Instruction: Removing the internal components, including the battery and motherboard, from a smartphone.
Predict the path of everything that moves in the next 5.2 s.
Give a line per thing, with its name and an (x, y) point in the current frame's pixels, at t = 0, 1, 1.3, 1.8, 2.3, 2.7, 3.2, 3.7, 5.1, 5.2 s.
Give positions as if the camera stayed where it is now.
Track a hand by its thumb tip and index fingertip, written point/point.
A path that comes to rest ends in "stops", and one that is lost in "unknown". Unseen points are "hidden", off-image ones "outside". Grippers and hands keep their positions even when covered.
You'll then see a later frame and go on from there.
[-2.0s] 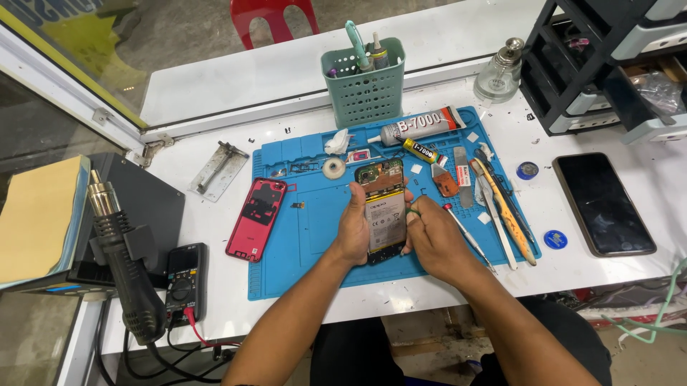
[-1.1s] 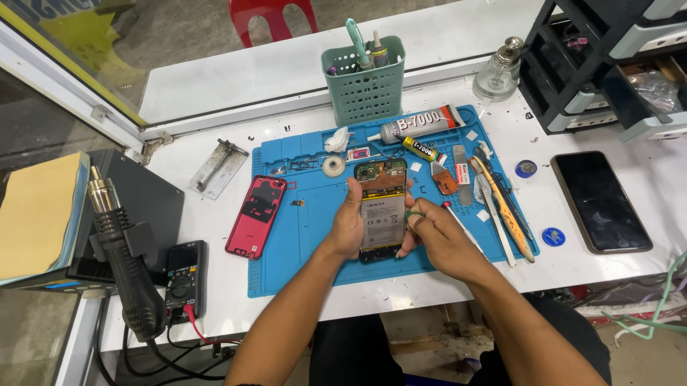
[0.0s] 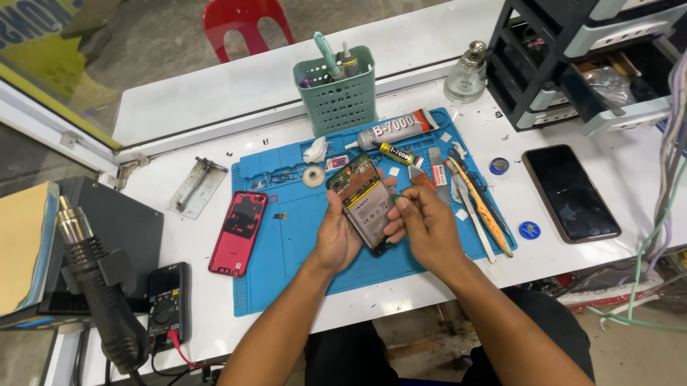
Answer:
opened smartphone body: (366, 205) (361, 223) (366, 227) (366, 230) (369, 237) (371, 236) (370, 236) stops
phone battery with yellow edges: (370, 212) (363, 219) (367, 224) (371, 225) stops
left hand: (328, 197)/(388, 177) (367, 207)/(381, 180) (370, 211)/(375, 177) (367, 207)/(378, 177) (377, 212)/(398, 214) (374, 206)/(400, 205) (375, 210)/(402, 207) (374, 209)/(401, 206) (374, 202)/(395, 221) (373, 205)/(392, 225)
right hand: (402, 199)/(395, 209) (373, 224)/(371, 214) (369, 229)/(375, 217) (369, 223)/(374, 237) (369, 227)/(376, 254) (368, 226)/(380, 256) (368, 230)/(384, 258) stops

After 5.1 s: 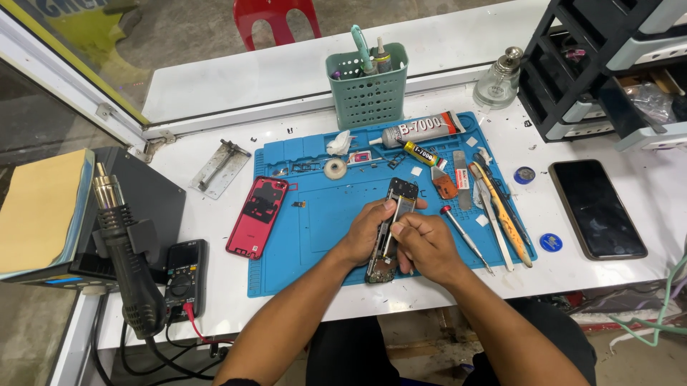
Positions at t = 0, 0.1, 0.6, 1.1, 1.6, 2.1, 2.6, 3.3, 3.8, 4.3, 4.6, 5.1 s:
opened smartphone body: (389, 231) (388, 231) (390, 231) (389, 228) (388, 227) (380, 221) (374, 213) (376, 216) stops
phone battery with yellow edges: (398, 220) (398, 220) (400, 221) (401, 224) (404, 223) (411, 216) (412, 204) (412, 214) (414, 212) (413, 217) stops
left hand: (400, 198)/(419, 219) (400, 200)/(417, 222) (405, 199)/(414, 223) (392, 199)/(425, 202) (390, 200)/(425, 200) (374, 185)/(400, 195) (363, 174)/(388, 185) (365, 174)/(391, 185) (361, 179)/(387, 185) (364, 179)/(391, 185) (366, 181)/(393, 185) (369, 184)/(395, 187)
right hand: (392, 226)/(406, 256) (393, 226)/(408, 256) (394, 226)/(410, 256) (398, 225)/(412, 255) (402, 224)/(417, 252) (427, 217)/(437, 235) (424, 209)/(430, 219) (418, 223)/(416, 197) (421, 209)/(424, 199) (417, 211)/(417, 203) (420, 214)/(420, 209) (429, 206)/(421, 205)

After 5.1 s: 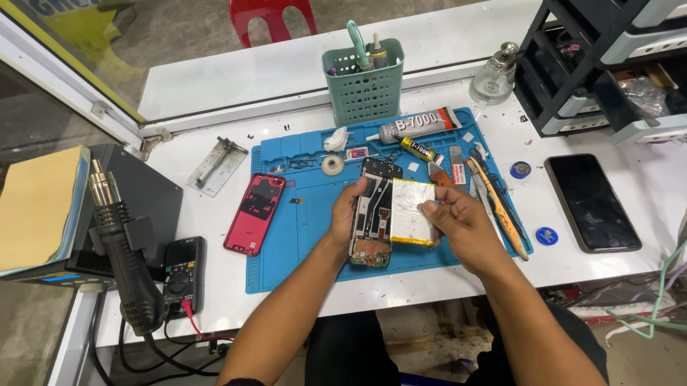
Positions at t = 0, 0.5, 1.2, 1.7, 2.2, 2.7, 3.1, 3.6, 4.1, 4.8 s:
opened smartphone body: (375, 213) (377, 218) (369, 204) (364, 202) (373, 206) (371, 205) (367, 202) (378, 228) (379, 208) (349, 193)
phone battery with yellow edges: (412, 212) (419, 199) (446, 158) (456, 168) (284, 239) (266, 256) stops
left hand: (365, 179)/(392, 181) (372, 183)/(395, 195) (357, 169)/(387, 174) (350, 168)/(373, 166) (366, 170)/(382, 179) (364, 170)/(379, 177) (357, 168)/(382, 171) (380, 182)/(423, 204) (362, 165)/(423, 200) (300, 163)/(360, 145)
right hand: (425, 201)/(417, 200) (422, 195)/(423, 187) (443, 176)/(453, 170) (456, 182)/(460, 178) (263, 257)/(265, 256) (254, 290)/(250, 272) (244, 289)/(248, 287) (429, 194)/(427, 171) (425, 193)/(416, 187) (377, 225)/(379, 217)

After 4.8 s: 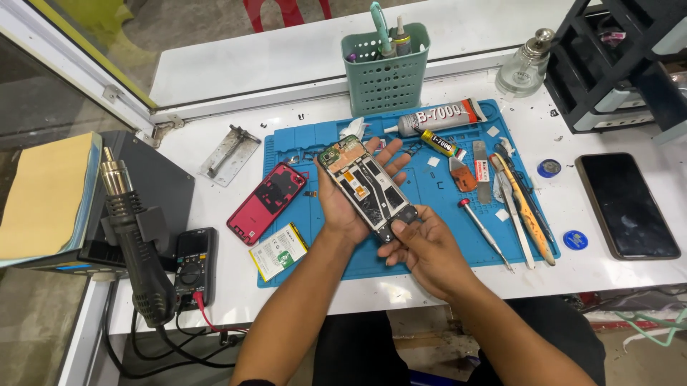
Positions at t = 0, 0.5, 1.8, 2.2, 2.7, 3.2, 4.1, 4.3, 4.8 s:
opened smartphone body: (367, 189) (380, 197) (413, 222) (415, 224) stops
left hand: (316, 156)/(379, 138) (340, 156)/(406, 152) (407, 180)/(447, 197) (406, 184)/(447, 201) (410, 187)/(449, 205) (411, 196)/(443, 207) (411, 195)/(455, 219) (411, 198)/(455, 221) (418, 191)/(462, 213)
right hand: (395, 223)/(397, 214) (420, 212)/(438, 197) (434, 204)/(457, 177) (434, 207)/(457, 175) (436, 208)/(456, 179) (427, 213)/(454, 187) (433, 208)/(455, 201) (433, 211)/(456, 204) (428, 211)/(451, 209)

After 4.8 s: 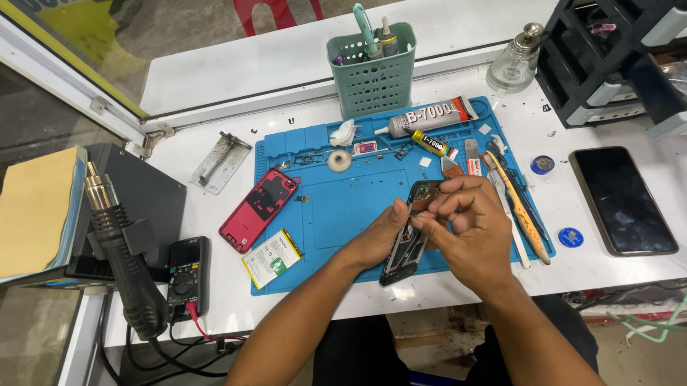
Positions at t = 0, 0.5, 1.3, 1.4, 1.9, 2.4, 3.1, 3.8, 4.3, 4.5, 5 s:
opened smartphone body: (409, 233) (412, 229) (405, 223) (406, 223) (404, 220) (404, 204) (403, 194) (418, 190) (419, 191) (424, 192) (424, 193)
left hand: (406, 197)/(454, 216) (411, 200)/(451, 209) (401, 196)/(434, 201) (400, 191)/(434, 202) (394, 182)/(429, 213) (390, 180)/(410, 177) (410, 202)/(404, 173) (408, 191)/(386, 164) (393, 193)/(380, 166) (391, 194)/(385, 169) (383, 194)/(384, 164)
right hand: (418, 216)/(442, 213) (421, 213)/(440, 211) (423, 225)/(422, 203) (422, 227)/(417, 204) (410, 240)/(398, 217) (393, 251)/(405, 213) (420, 222)/(411, 206) (448, 203)/(417, 188) (455, 203)/(418, 186) (461, 203)/(420, 182) (462, 205)/(422, 183)

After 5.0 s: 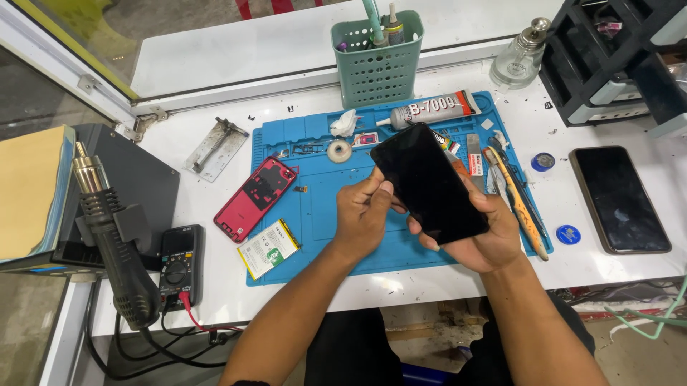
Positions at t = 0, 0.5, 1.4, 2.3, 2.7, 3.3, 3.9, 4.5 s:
opened smartphone body: (429, 183) (398, 184) (404, 192) (403, 194) (405, 196) (406, 197) (405, 195) (420, 207)
left hand: (386, 184)/(388, 154) (413, 192)/(397, 152) (406, 199)/(413, 150) (395, 214)/(408, 162) (400, 177)/(410, 177) (390, 165)/(421, 171) (415, 200)/(418, 176) (415, 214)/(428, 191)
right hand: (469, 196)/(429, 173) (409, 220)/(407, 196) (401, 231)/(408, 196) (418, 215)/(432, 184) (419, 224)/(434, 194) (421, 225)/(435, 195) (426, 216)/(436, 187) (450, 190)/(463, 167)

